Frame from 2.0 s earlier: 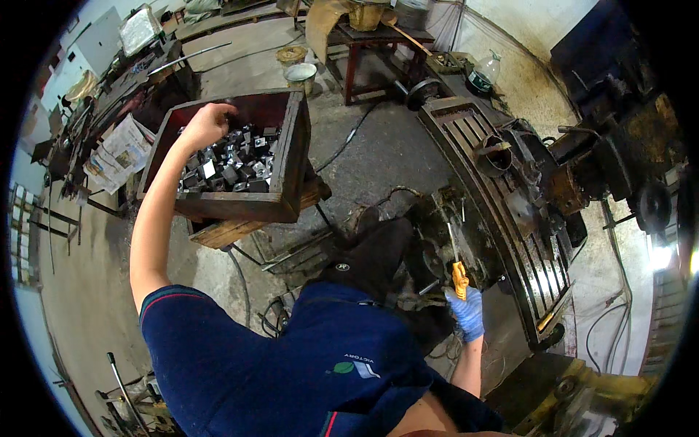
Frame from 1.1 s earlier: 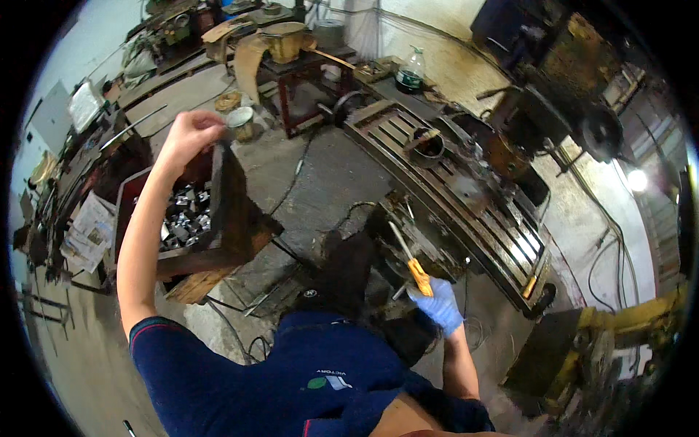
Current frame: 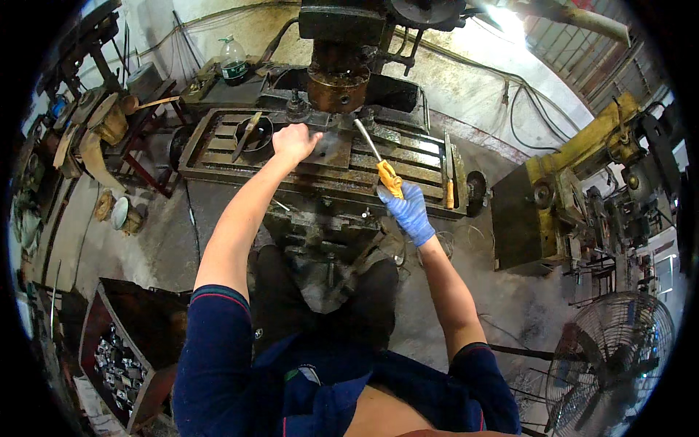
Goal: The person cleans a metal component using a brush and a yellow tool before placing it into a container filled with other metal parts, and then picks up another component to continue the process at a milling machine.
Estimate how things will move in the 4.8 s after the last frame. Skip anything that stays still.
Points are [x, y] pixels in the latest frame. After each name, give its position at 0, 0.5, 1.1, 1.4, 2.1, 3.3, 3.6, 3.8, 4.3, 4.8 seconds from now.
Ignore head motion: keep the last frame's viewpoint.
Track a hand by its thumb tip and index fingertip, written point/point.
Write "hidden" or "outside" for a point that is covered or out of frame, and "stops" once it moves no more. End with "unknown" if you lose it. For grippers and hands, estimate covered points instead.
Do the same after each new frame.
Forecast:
yellow air blow gun: [386, 173] [374, 203] [370, 210] stops
milling machine feed lever: [579, 16] [579, 16] [579, 16] [579, 16] [582, 22] [516, 105] [509, 110] [504, 110] [504, 117] [511, 111]
small metal block: [315, 134] [312, 145] [319, 137] [334, 128] [334, 125] [323, 127] hidden hidden hidden hidden
left hand: [321, 136]/[300, 140] [306, 152]/[313, 143] [316, 145]/[316, 137] [330, 136]/[330, 131] [331, 131]/[328, 119] [321, 138]/[318, 129] [300, 163]/[304, 149] [264, 164]/[269, 149] [108, 244]/[107, 224] [110, 326]/[106, 324]
right hand: [377, 192]/[381, 187] [364, 210]/[369, 208] [412, 249]/[415, 242] [448, 256]/[447, 256] unknown

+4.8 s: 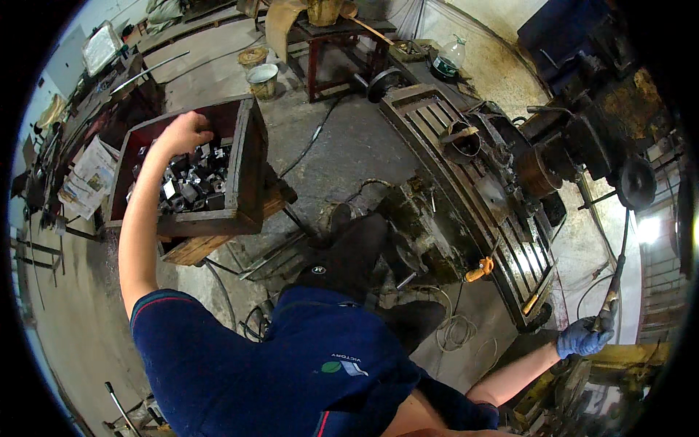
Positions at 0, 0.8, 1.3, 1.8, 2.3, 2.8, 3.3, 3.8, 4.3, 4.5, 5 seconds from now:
yellow air blow gun: [483, 268] [483, 268] [483, 268] [483, 268] [476, 265] [499, 243] [509, 218] [470, 294] [495, 266] [485, 266] [486, 265]
milling machine feed lever: [614, 286] [626, 291] [664, 275] hidden hidden hidden hidden hidden hidden hidden hidden
small metal block: hidden hidden hidden [302, 116] [433, 223] [399, 216] [406, 224] [446, 236] [496, 193] [497, 188] [507, 187]
left hand: [209, 136]/[204, 130] [208, 145]/[207, 135] [207, 146]/[209, 137] [290, 116]/[295, 101] [430, 210]/[431, 210] [399, 203]/[397, 205] [404, 212]/[403, 214] [449, 228]/[447, 230] [492, 197]/[493, 193] [490, 194]/[493, 192] [501, 193]/[504, 189]
right hand: [606, 320]/[606, 313] [625, 336]/[623, 318] unknown

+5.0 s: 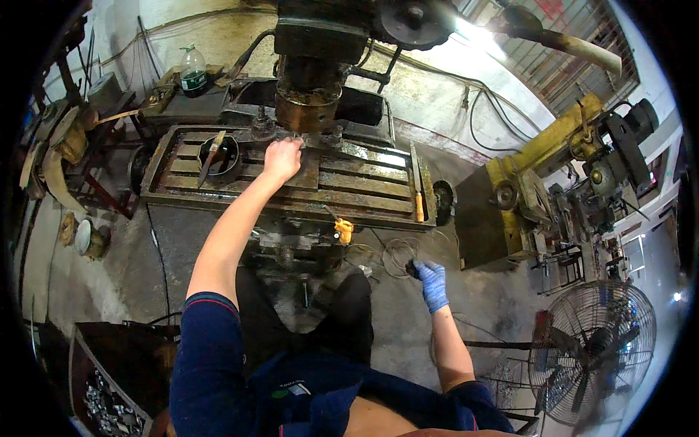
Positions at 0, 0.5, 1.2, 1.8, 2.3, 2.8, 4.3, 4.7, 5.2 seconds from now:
wooden-handled brush: [212, 156] [212, 156] [212, 156] [212, 156] [212, 156] [212, 156] [190, 182] [263, 149] [284, 148]
milling machine feed lever: [573, 46] [573, 46] [504, 117] [497, 123] [497, 122] [498, 122] [500, 115] [497, 121] [493, 128]
left hand: [298, 153]/[298, 146] [292, 149]/[290, 135] [296, 148]/[287, 143] [296, 147]/[285, 146] [293, 146]/[288, 136] [205, 176]/[197, 153] [173, 195]/[172, 185] [249, 153]/[252, 153] [272, 153]/[272, 152]
right hand: [416, 263]/[412, 264] [616, 102]/[606, 68] [574, 184]/[538, 188] [554, 186]/[526, 189] [549, 187]/[522, 190] [554, 188]/[527, 185] [555, 180]/[531, 171] [551, 189]/[524, 186] [545, 193]/[518, 199]

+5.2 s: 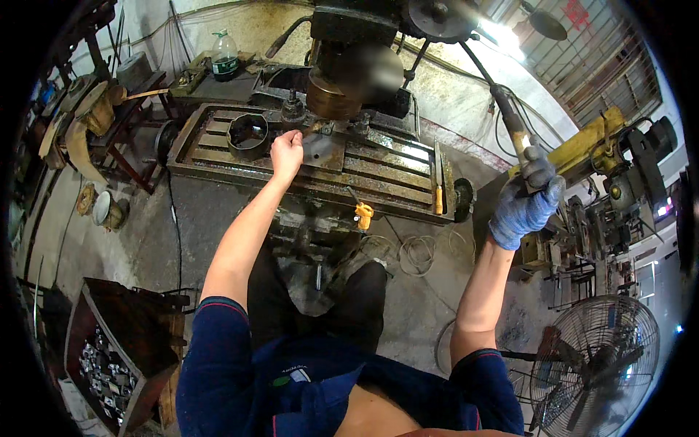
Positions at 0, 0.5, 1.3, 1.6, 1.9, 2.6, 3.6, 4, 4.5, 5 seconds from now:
yellow air blow gun: [363, 213] [363, 213] [363, 213] [363, 213] [363, 213] [363, 213] [363, 213] [362, 212] [369, 202] [347, 169]
wooden-handled brush: [311, 131] [290, 134] [243, 130] stops
milling machine feed lever: [511, 120] [502, 127] [499, 126] [515, 138] [515, 118] [556, 92] [590, 58] stops
left hand: [300, 135]/[299, 134] [270, 140]/[274, 138] [231, 145]/[225, 134] [171, 121]/[174, 116] [50, 251]/[50, 227] [113, 324]/[109, 308] [104, 320]/[102, 321] [106, 310]/[101, 310] [93, 322]/[83, 311] [189, 284]/[188, 261]
right hand: [559, 183]/[532, 188] [544, 189]/[517, 193] [537, 192]/[511, 194] [545, 189]/[533, 189] [561, 170]/[542, 150] [588, 106]/[600, 100] [423, 232]/[414, 233] [358, 229]/[362, 227] [356, 217]/[372, 200] [352, 187]/[364, 188]

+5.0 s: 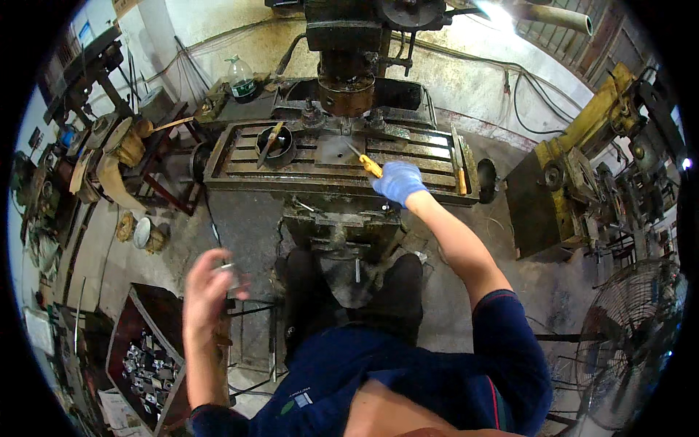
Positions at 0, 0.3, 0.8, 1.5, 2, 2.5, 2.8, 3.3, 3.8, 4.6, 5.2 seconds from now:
yellow air blow gun: [369, 164] [371, 157] [395, 212] [391, 203] stops
milling machine feed lever: [548, 14] [548, 14] [548, 14] [548, 14] [548, 14] [548, 14] [548, 14] [497, 19] [470, 61] [483, 85] [489, 104]
small metal block: [227, 277] [303, 226] [332, 185] [334, 144] [346, 136] [346, 129] [346, 127] [339, 128] [343, 127] hidden hidden
left hand: [229, 273]/[229, 256] [303, 216]/[305, 212] [329, 180]/[335, 179] [331, 150]/[332, 137] [343, 143]/[343, 133] [344, 138]/[342, 132] [346, 135]/[337, 132] [338, 137]/[329, 129] [343, 135]/[334, 130] [308, 160]/[311, 147] [139, 259]/[136, 241]
right hand: [375, 180]/[388, 179] [373, 172]/[387, 171] [403, 232]/[416, 230] [395, 208]/[402, 205] [450, 259]/[450, 257] [475, 233]/[473, 235] [504, 184]/[506, 177] [600, 48]/[578, 23] [565, 129]/[539, 120] [543, 144]/[522, 138] [526, 145]/[517, 136]

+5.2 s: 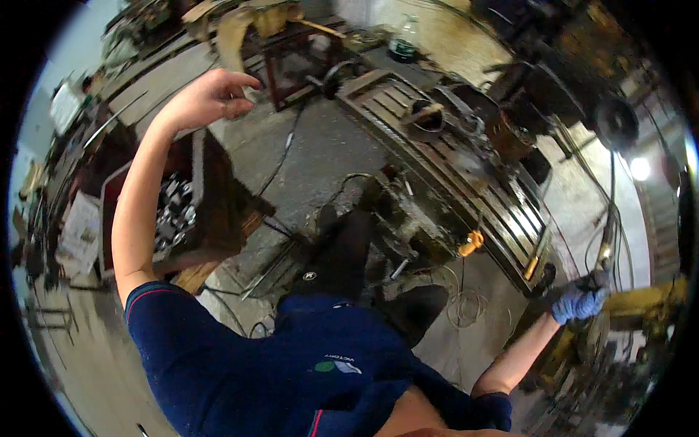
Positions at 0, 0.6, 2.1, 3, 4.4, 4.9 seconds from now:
yellow air blow gun: [472, 241] [472, 241] [472, 241] [492, 238] [488, 240] [489, 220]
milling machine feed lever: [607, 235] [616, 230] [678, 212] [678, 212] [678, 212] hidden
small metal block: hidden hidden [441, 136] [412, 201] [457, 178] [477, 165]
left hand: [249, 107]/[257, 90] [176, 188]/[174, 177] [424, 127]/[436, 116] [415, 192]/[421, 195] [450, 186]/[461, 183] [477, 170]/[483, 168]
right hand: [600, 281]/[599, 270] [613, 274]/[614, 267] [613, 290]/[616, 270] [479, 247]/[489, 237] [480, 263]/[481, 268] [479, 226]/[478, 225]

